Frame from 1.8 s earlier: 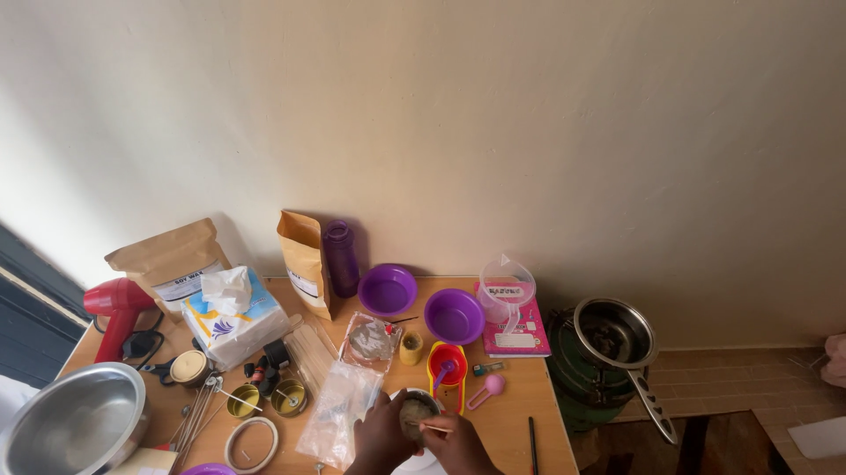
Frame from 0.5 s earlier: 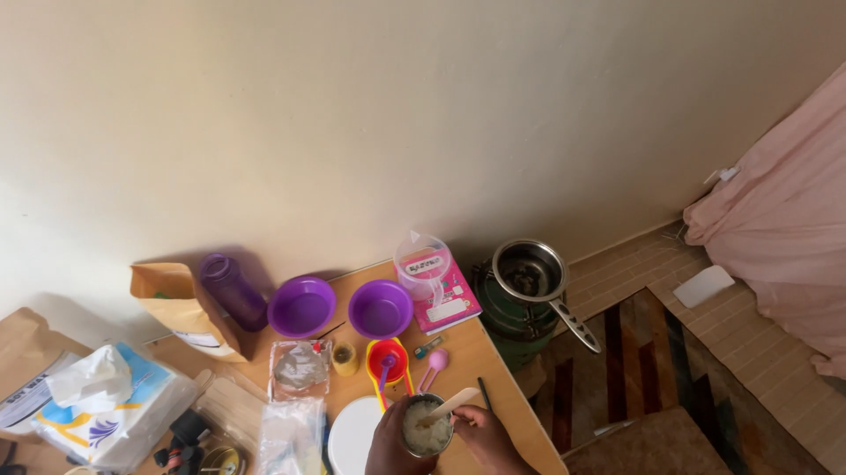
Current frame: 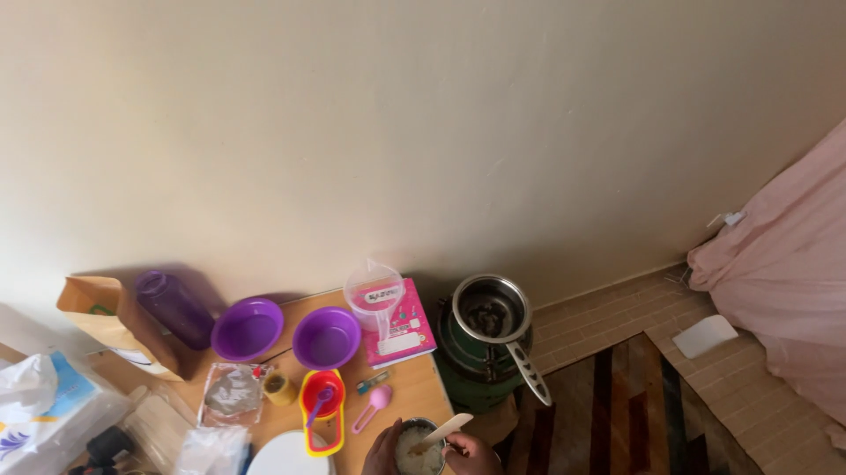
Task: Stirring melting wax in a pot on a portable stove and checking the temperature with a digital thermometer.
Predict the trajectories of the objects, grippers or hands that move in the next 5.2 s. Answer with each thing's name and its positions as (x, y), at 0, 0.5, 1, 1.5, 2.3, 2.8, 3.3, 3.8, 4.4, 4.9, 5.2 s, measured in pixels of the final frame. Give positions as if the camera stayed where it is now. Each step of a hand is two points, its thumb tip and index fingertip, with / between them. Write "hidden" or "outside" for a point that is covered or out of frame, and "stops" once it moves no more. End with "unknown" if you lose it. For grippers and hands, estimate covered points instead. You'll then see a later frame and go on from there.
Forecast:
small metal cup of wax: (419, 449) (455, 445) (472, 452) (475, 452) (480, 404) (518, 358) (528, 337) (538, 326) (539, 324) (529, 291) (514, 277)
wooden stirring stick: (443, 431) (477, 423) (495, 434) (500, 436) (506, 387) (541, 338) (554, 319) (566, 310) (568, 308) (554, 275) (529, 261)
left hand: (416, 458)/(399, 416) (466, 473)/(431, 416) outside/(449, 418) outside/(454, 418) (488, 434)/(461, 375) (534, 379)/(499, 329) (541, 360)/(506, 309) (549, 350)/(518, 300) (549, 349)/(520, 300) (540, 312)/(510, 270) (531, 282)/(495, 260)
right hand: (443, 446)/(440, 436) (481, 435)/(473, 429) (497, 442)/(486, 439) (501, 449)/(494, 454) (502, 400)/(499, 397) (537, 350)/(529, 351) (552, 328)/(545, 326) (563, 323)/(555, 325) (564, 323)/(555, 324) (551, 291)/(547, 294) (529, 271)/(525, 277)

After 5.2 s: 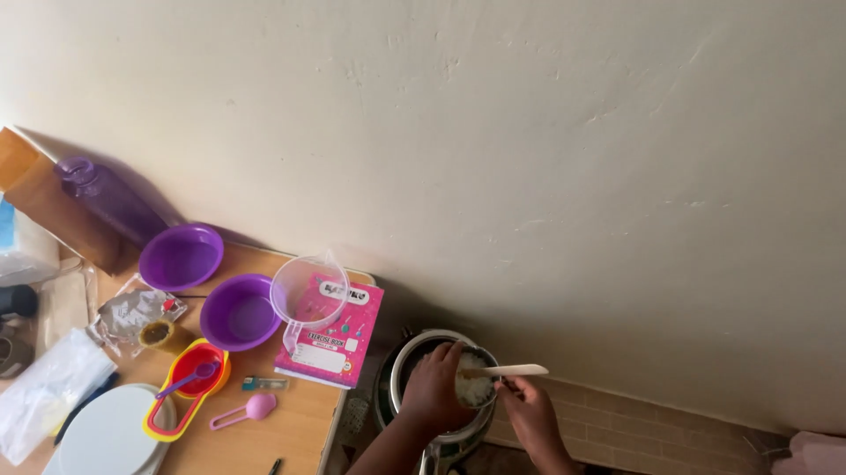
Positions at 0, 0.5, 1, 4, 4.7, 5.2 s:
small metal cup of wax: (472, 379) (460, 365) (448, 378) (449, 382) (445, 399) (440, 379)
wooden stirring stick: (505, 371) (484, 355) (473, 365) (483, 366) (478, 416) (479, 401)
left hand: (483, 404)/(461, 343) (463, 392)/(446, 343) (458, 404)/(435, 356) (445, 400)/(439, 354) (450, 429)/(441, 372) (445, 409)/(432, 346)
right hand: (497, 384)/(492, 384) (482, 366)/(482, 375) (473, 377)/(470, 383) (534, 386)/(534, 365) (484, 416)/(478, 411) (483, 403)/(476, 398)

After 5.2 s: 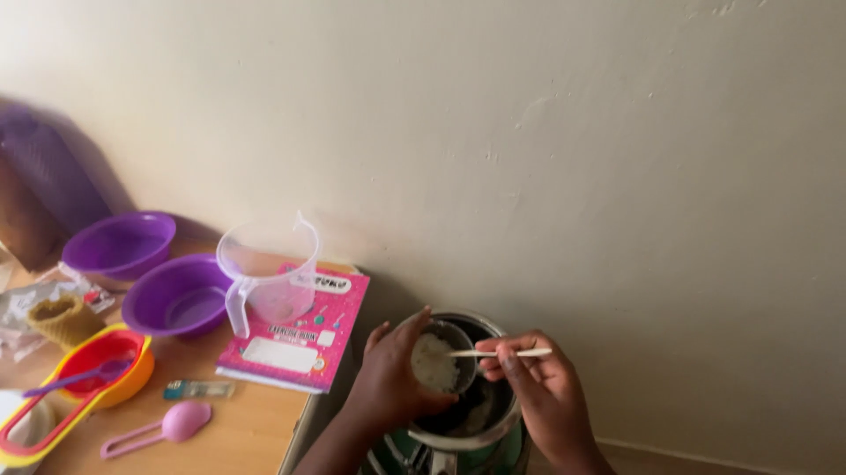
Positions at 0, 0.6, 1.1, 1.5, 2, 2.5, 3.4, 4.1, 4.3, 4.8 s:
wooden stirring stick: (500, 354) (505, 357) (481, 338) (469, 334) (471, 386) (469, 396) (489, 420) (492, 408) stops
left hand: (454, 405)/(426, 312) (458, 412)/(417, 307) (463, 401)/(418, 316) (460, 403)/(418, 318) (459, 391)/(406, 318) (455, 390)/(407, 329) (440, 428)/(430, 330) (448, 410)/(429, 332) (450, 411)/(430, 332) (454, 416)/(429, 335)
right hand: (506, 350)/(495, 353) (505, 352)/(493, 342) (461, 362)/(457, 357) (461, 336)/(448, 343) (472, 351)/(456, 325) (504, 344)/(478, 366) (460, 332)/(455, 340) (537, 334)/(507, 344) (556, 353)/(512, 371) (608, 394)/(514, 389)

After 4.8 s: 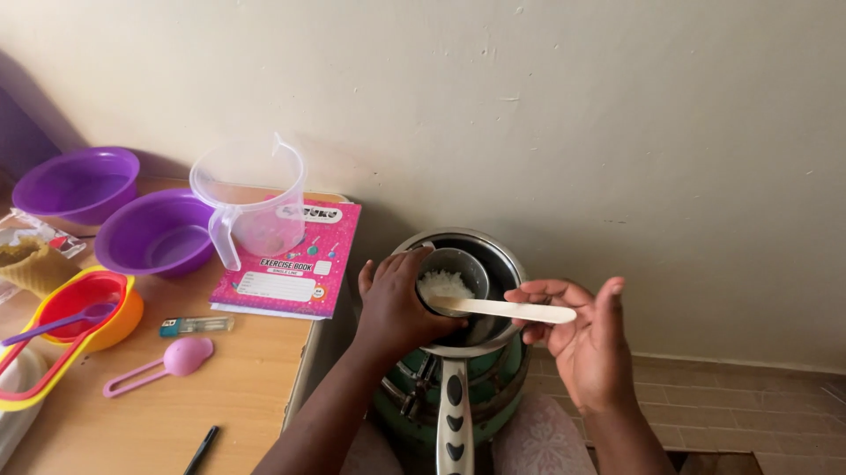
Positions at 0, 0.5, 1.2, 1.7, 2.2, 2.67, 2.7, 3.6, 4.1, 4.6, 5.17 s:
small metal cup of wax: (451, 282) (453, 287) (455, 285) (455, 287) (455, 291) (459, 287) (460, 287) (471, 286) (465, 290) (463, 282) (464, 280)
wooden stirring stick: (504, 309) (516, 273) (516, 289) (521, 294) (522, 293) (518, 291) (518, 291) (514, 295) (510, 290) (526, 301) (516, 287)
left hand: (462, 326)/(432, 251) (462, 328)/(430, 253) (467, 327)/(431, 253) (470, 330)/(428, 247) (471, 338)/(429, 245) (429, 266)/(413, 238) (424, 264)/(408, 236) (428, 276)/(427, 274) (422, 281)/(422, 281) stops
right hand: (623, 283)/(525, 291) (535, 266)/(535, 271) (520, 283)/(521, 287) (528, 292)/(537, 282) (532, 294)/(537, 288) (528, 295)/(533, 288) (529, 296)/(533, 288) (522, 304)/(524, 293) (520, 304)/(521, 297) (539, 301)/(538, 300) (524, 301)/(524, 298)

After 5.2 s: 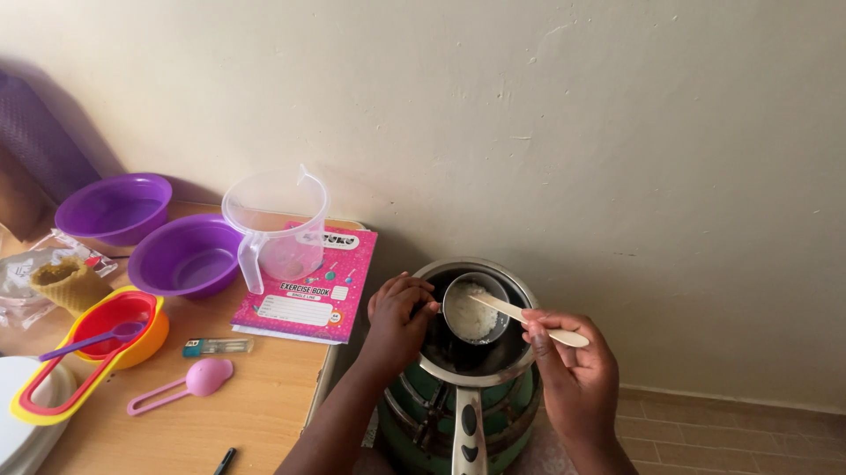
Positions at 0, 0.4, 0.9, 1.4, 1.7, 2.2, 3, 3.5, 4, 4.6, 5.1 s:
wooden stirring stick: (529, 318) (510, 331) (537, 314) (513, 334) (531, 316) (528, 324) (535, 332) (535, 308) (515, 320) (540, 312) (516, 318)
right hand: (536, 332)/(536, 329) (521, 343)/(514, 337) (544, 331)/(542, 318) (521, 346)/(514, 327) (544, 331)/(533, 310) (539, 323)/(526, 316) (559, 328)/(542, 330) (564, 310)/(536, 299) (529, 324)/(521, 328) (564, 314)/(557, 317) (530, 326)/(519, 320)

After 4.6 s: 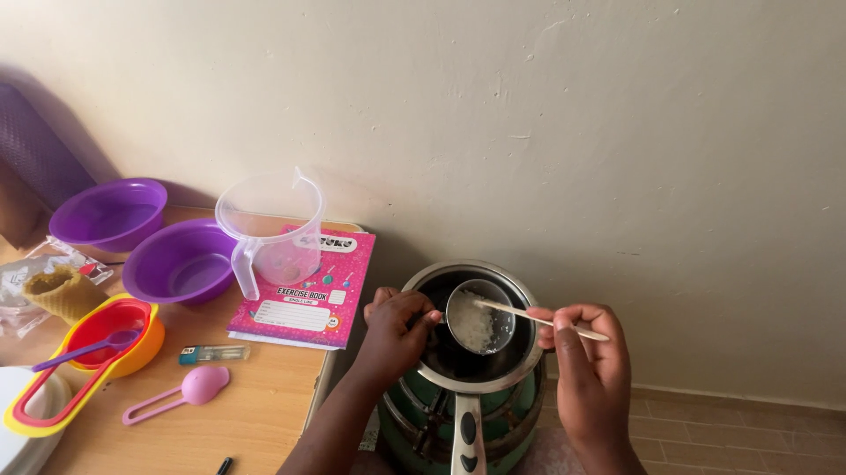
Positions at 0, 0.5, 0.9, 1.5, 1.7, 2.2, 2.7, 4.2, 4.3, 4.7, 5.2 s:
wooden stirring stick: (539, 318) (515, 324) (528, 319) (520, 315) (525, 313) (537, 329) (533, 331) (491, 335) (485, 336) (498, 321) (527, 320)
left hand: (438, 315)/(432, 324) (437, 316)/(434, 324) (434, 313)/(434, 322) (427, 307)/(431, 312) (426, 305)/(430, 311) (421, 301)/(425, 312) (422, 301)/(426, 314) (418, 301)/(417, 321) (418, 300)/(417, 322) (418, 301)/(417, 320) (413, 299)/(414, 315)
right hand: (564, 320)/(557, 323) (529, 333)/(517, 326) (544, 325)/(539, 321) (527, 320)/(511, 310) (541, 305)/(520, 305) (567, 309)/(542, 325) (567, 304)/(549, 327) (495, 357)/(484, 337) (479, 363)/(479, 358) (492, 333)/(485, 320) (556, 301)/(528, 314)

